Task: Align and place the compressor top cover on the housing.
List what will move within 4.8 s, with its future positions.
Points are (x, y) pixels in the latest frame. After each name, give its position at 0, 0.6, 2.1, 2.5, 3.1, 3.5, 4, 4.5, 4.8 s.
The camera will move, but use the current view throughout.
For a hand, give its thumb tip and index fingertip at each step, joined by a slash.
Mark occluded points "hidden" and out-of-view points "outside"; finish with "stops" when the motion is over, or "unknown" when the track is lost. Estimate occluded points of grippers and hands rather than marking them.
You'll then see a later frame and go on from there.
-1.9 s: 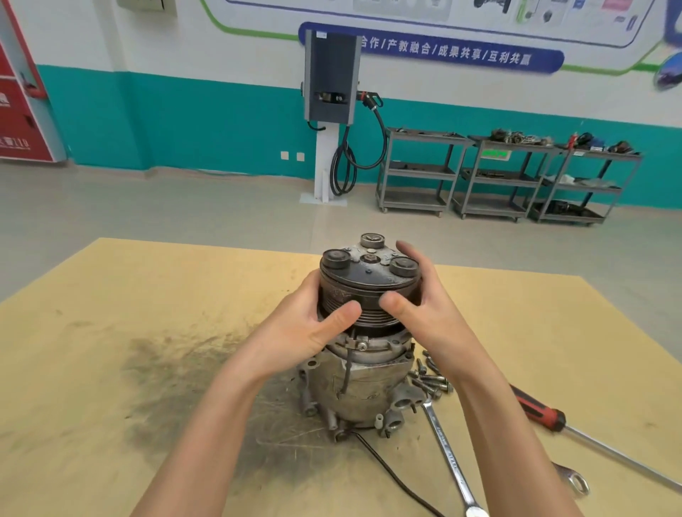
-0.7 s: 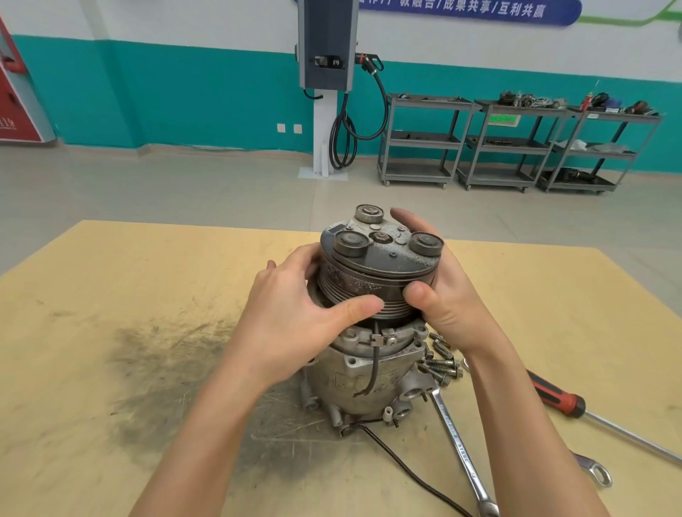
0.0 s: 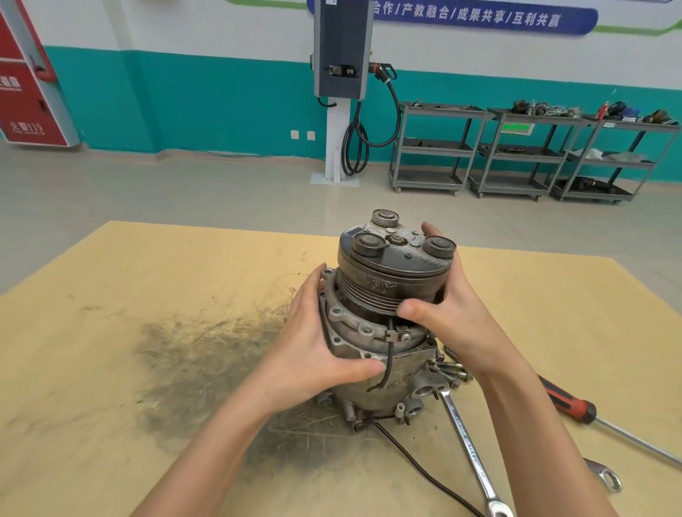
left hand: (392, 371)/(330, 256) (371, 350)/(340, 251) (380, 306)/(354, 236) (373, 284)/(355, 232) (376, 289)/(359, 226) (381, 279)/(358, 223) (387, 299)/(355, 233) (381, 307)/(355, 239) (381, 304)/(353, 242)
right hand: (391, 313)/(417, 224) (439, 281)/(415, 233) (387, 298)/(402, 233) (380, 298)/(403, 229) (384, 308)/(410, 227) (382, 298)/(406, 230) (392, 284)/(400, 232) (392, 292)/(404, 232) (392, 290)/(399, 233)

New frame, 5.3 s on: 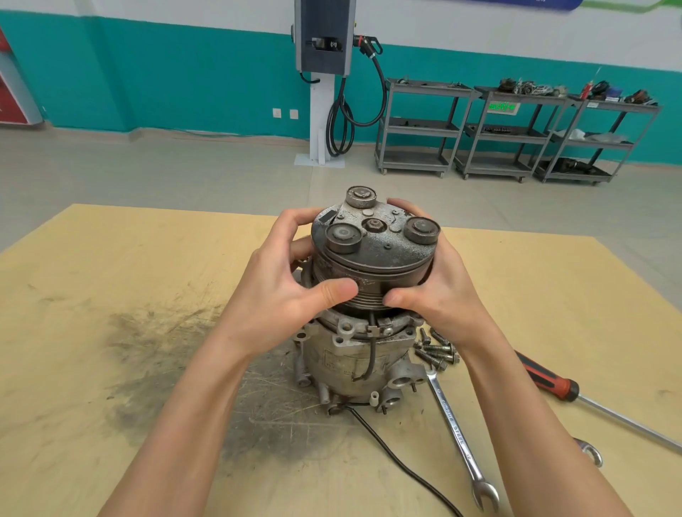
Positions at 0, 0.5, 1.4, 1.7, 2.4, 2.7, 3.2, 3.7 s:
left hand: (361, 286)/(334, 218) (365, 319)/(315, 218) (359, 322)/(304, 251) (347, 309)/(303, 249) (359, 336)/(309, 250) (368, 339)/(296, 248) (369, 335)/(295, 248) (371, 334)/(294, 239)
right hand: (370, 284)/(384, 212) (390, 300)/(402, 219) (344, 287)/(305, 209) (342, 283)/(299, 212) (355, 286)/(297, 217) (354, 283)/(293, 214) (343, 290)/(308, 211) (351, 289)/(350, 155)

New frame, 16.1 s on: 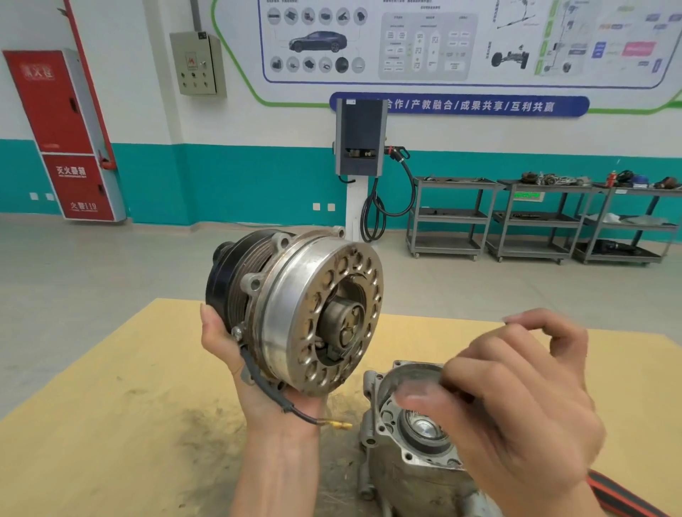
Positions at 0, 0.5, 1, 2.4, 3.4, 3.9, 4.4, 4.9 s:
compressor top cover with black pulley: hidden hidden (338, 313) (374, 329) (445, 375) (444, 384) stops
right hand: (406, 363)/(435, 373) (457, 367)/(475, 370) (408, 205)/(376, 214) (426, 314)/(397, 260) (502, 408)/(465, 326) (486, 419)/(471, 321) (493, 415)/(474, 320) (485, 411)/(475, 319)

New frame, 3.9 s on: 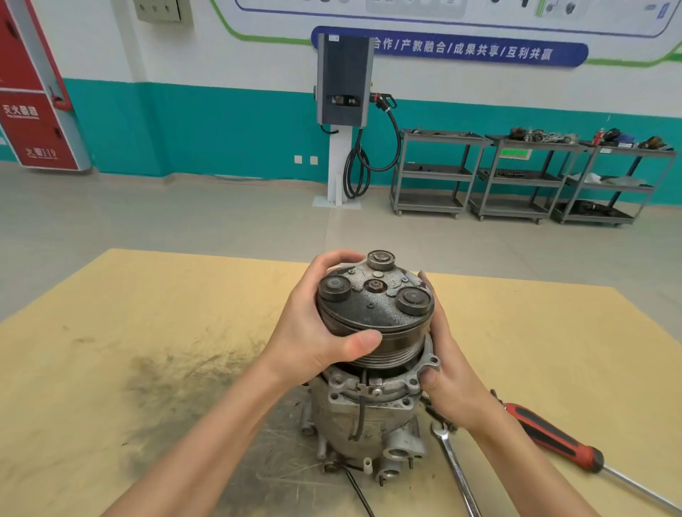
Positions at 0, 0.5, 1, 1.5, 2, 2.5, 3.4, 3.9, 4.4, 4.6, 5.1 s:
left hand: (387, 327)/(357, 257) (390, 323)/(361, 258) (381, 324)/(357, 257) (380, 337)/(358, 249) (386, 325)/(358, 248) (387, 323)/(357, 249) (385, 323)/(358, 253) (376, 342)/(357, 255) (379, 337)/(354, 254) (382, 334)/(357, 255) (387, 325)/(359, 254)
right hand: (405, 360)/(413, 267) (413, 356)/(417, 266) (409, 353)/(418, 266) (411, 355)/(423, 269) (390, 354)/(410, 236) (387, 324)/(417, 244) (387, 319)/(422, 247) (393, 323)/(428, 250) (391, 320)/(426, 246) (396, 315)/(424, 249) (392, 319)/(425, 246)

